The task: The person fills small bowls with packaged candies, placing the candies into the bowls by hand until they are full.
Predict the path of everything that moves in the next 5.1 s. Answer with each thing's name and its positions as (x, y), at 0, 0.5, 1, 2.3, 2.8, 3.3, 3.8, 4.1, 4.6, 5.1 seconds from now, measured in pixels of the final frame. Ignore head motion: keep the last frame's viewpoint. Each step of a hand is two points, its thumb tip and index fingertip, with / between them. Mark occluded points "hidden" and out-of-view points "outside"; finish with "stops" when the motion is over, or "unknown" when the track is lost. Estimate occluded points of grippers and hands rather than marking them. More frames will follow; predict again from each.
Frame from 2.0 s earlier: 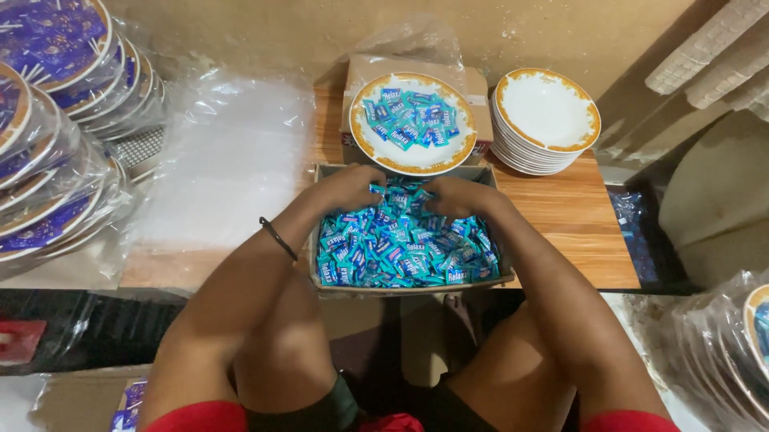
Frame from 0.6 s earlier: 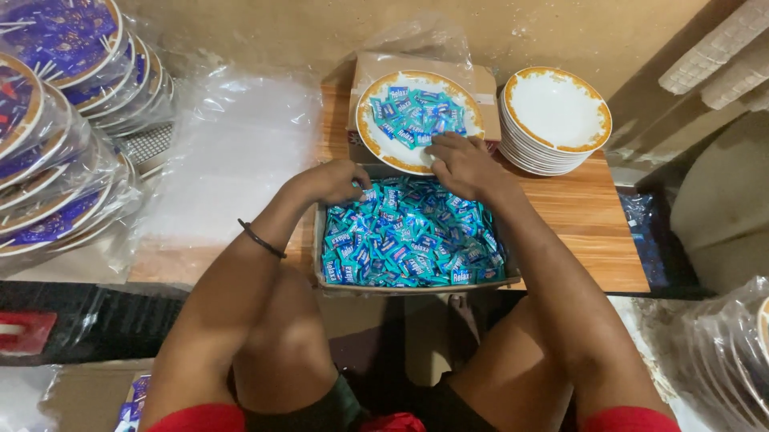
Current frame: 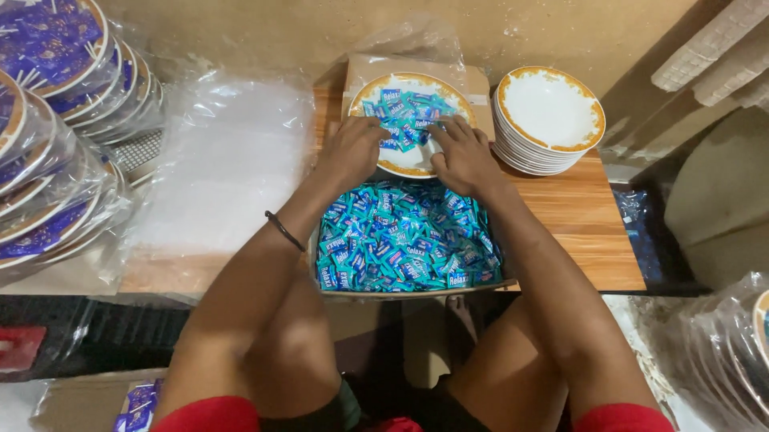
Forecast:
few teal wrapped candies: hidden hidden hidden (429, 185) (414, 150) (410, 146) (415, 151) (415, 150) hidden hidden
few teal wrapped candies: hidden hidden hidden (363, 192) (353, 181) (348, 174) (352, 161) (359, 149) (403, 140) hidden
left hand: (380, 144)/(388, 141) (400, 159)/(390, 139) (377, 180)/(361, 187) (366, 199)/(372, 194) (353, 187)/(362, 173) (345, 159)/(358, 162) (350, 153)/(358, 150) (348, 155)/(362, 136) (391, 171)/(398, 156) (398, 166)/(398, 140)
right hand: (440, 155)/(428, 132) (435, 155)/(427, 135) (467, 166)/(480, 179) (432, 196)/(423, 198) (449, 155)/(428, 146) (436, 150)/(422, 141) (445, 154)/(432, 149) (442, 154)/(427, 125) (438, 157)/(424, 150) (431, 166)/(422, 163)

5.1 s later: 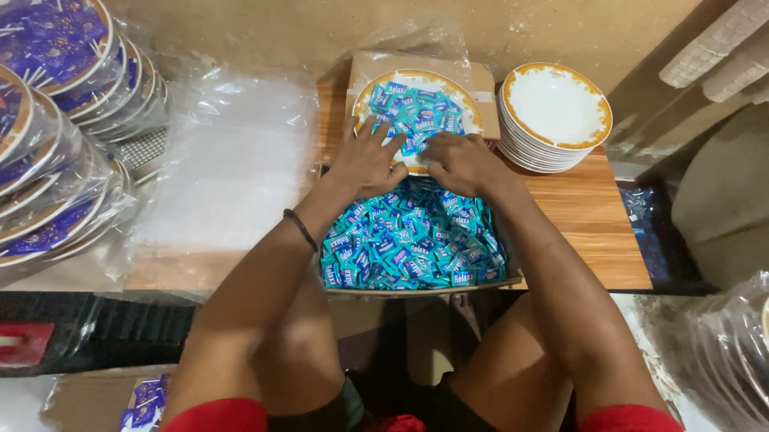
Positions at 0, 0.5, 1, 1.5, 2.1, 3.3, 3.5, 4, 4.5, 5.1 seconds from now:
few teal wrapped candies: hidden hidden hidden hidden hidden (447, 164) (439, 143) (431, 142) hidden hidden
few teal wrapped candies: hidden hidden hidden hidden hidden (360, 189) (363, 193) (357, 186) (380, 137) hidden
left hand: (400, 164)/(400, 138) (415, 178)/(420, 161) (407, 161)/(396, 137) (421, 162)/(407, 137) (367, 227)/(362, 195) (359, 199)/(366, 197) (358, 217)/(367, 199) (356, 201)/(365, 193) (389, 145)/(387, 119) (400, 161)/(393, 141)
right hand: (433, 164)/(424, 161) (438, 155)/(426, 140) (437, 155)/(429, 134) (432, 152)/(428, 136) (453, 224)/(450, 201) (447, 159)/(449, 154) (457, 136)/(453, 123) (445, 151)/(432, 133) (446, 153)/(436, 118) (441, 156)/(427, 136)

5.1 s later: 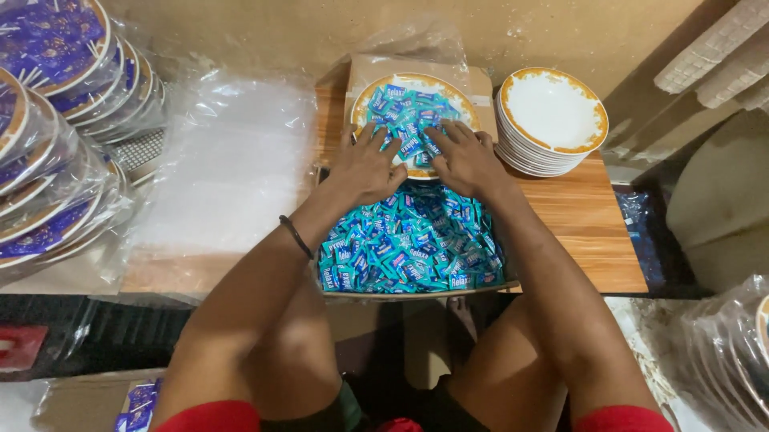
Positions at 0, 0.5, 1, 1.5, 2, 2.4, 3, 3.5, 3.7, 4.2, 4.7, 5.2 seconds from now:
few teal wrapped candies: hidden hidden hidden hidden (443, 206) (438, 202) (436, 154) (430, 143) hidden hidden hidden hidden
few teal wrapped candies: hidden hidden hidden hidden (373, 183) (369, 188) (365, 179) (367, 155) (387, 136) hidden hidden hidden
left hand: (402, 163)/(395, 143) (380, 167)/(378, 151) (388, 265)/(373, 198) (369, 198)/(377, 188) (376, 196)/(372, 197) (368, 198)/(376, 195) (371, 194)/(368, 202) (352, 159)/(354, 145) (374, 144)/(374, 131) (400, 168)/(397, 155) (387, 172)/(381, 161) (399, 254)/(387, 194)
right hand: (442, 159)/(429, 138) (469, 145)/(471, 137) (418, 266)/(435, 222) (443, 207)/(436, 195) (442, 202)/(444, 199) (447, 199)/(443, 201) (448, 141)/(442, 138) (442, 156)/(429, 133) (445, 157)/(434, 126) (441, 160)/(429, 148) (468, 148)/(472, 139) (414, 256)/(423, 215)

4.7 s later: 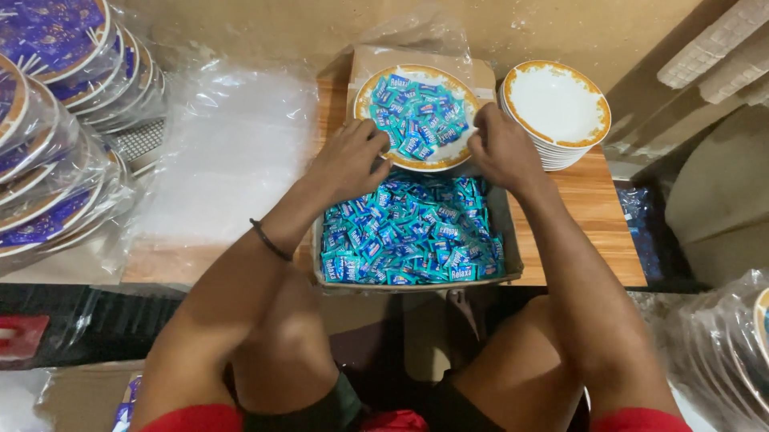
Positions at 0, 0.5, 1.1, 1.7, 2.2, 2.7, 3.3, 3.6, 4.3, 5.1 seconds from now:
few teal wrapped candies: hidden hidden (440, 193) (439, 185) (453, 139) (431, 146) hidden hidden hidden hidden
few teal wrapped candies: hidden hidden (368, 182) (372, 182) (369, 183) (367, 187) (398, 132) hidden hidden hidden
left hand: (387, 164)/(381, 153) (399, 246)/(387, 187) (375, 188)/(374, 190) (372, 175)/(369, 187) (367, 186)/(374, 179) (364, 196)/(376, 173) (388, 135)/(400, 125) (397, 127)/(408, 99) (418, 165)/(413, 157) (390, 160)/(392, 146)
right hand: (470, 141)/(474, 131) (414, 249)/(423, 208) (433, 203)/(428, 200) (445, 189)/(441, 186) (470, 139)/(466, 130) (444, 157)/(430, 144) (450, 156)/(437, 127) (444, 157)/(433, 137) (445, 152)/(436, 115) (478, 141)/(479, 142)

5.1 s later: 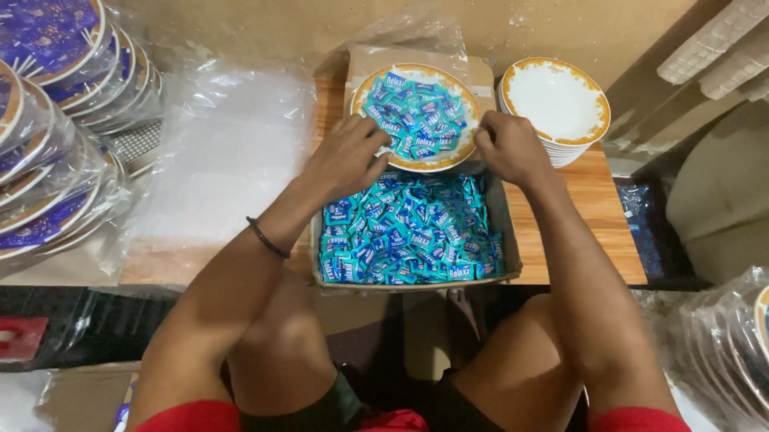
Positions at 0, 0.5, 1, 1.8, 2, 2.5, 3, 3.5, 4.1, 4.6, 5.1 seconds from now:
few teal wrapped candies: hidden hidden (433, 193) (433, 189) (437, 175) (434, 146) (427, 142) hidden hidden hidden hidden
few teal wrapped candies: hidden hidden (371, 186) (365, 177) (366, 180) (361, 179) (388, 169) (408, 141) hidden hidden hidden
left hand: (387, 156)/(389, 143) (385, 229)/(388, 188) (375, 194)/(372, 186) (366, 182)/(375, 173) (363, 195)/(364, 174) (360, 192)/(361, 177) (382, 160)/(391, 149) (399, 153)/(406, 145) (378, 175)/(367, 180) (403, 244)/(395, 194) (375, 194)/(384, 185)
right hand: (475, 136)/(476, 138) (421, 226)/(411, 200) (433, 199)/(428, 200) (442, 199)/(436, 197) (445, 180)/(445, 182) (451, 148)/(439, 140) (447, 152)/(440, 115) (438, 154)/(423, 129) (484, 148)/(490, 152) (419, 245)/(432, 217) (442, 204)/(438, 203)

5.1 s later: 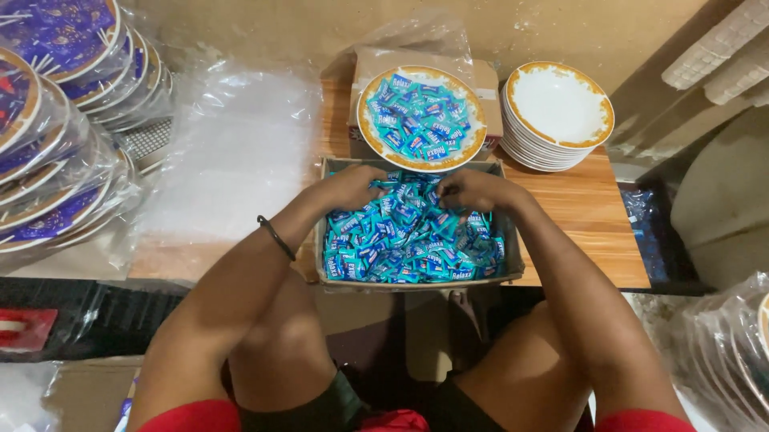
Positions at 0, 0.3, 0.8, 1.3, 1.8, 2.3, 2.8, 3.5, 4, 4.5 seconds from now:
few teal wrapped candies: hidden hidden hidden hidden hidden (461, 188) (452, 195) (450, 145) (453, 132) hidden
few teal wrapped candies: hidden (371, 180) (367, 177) (370, 183) (369, 182) (368, 181) (369, 182) (367, 184) (373, 183) (387, 173)
left hand: (379, 193)/(388, 184) (372, 191)/(379, 191) (365, 192)/(368, 174) (369, 190)/(377, 189) (380, 213)/(380, 201) (370, 190)/(371, 190) (364, 191)/(374, 184) (365, 196)/(371, 189) (373, 192)/(376, 183) (379, 167)/(390, 157)
right hand: (445, 204)/(441, 203) (449, 199)/(446, 202) (454, 202)/(443, 200) (461, 217)/(445, 204) (446, 223)/(445, 205) (460, 202)/(457, 197) (456, 201)/(457, 193) (463, 151)/(455, 145) (473, 142)/(454, 122) (479, 147)/(453, 139)

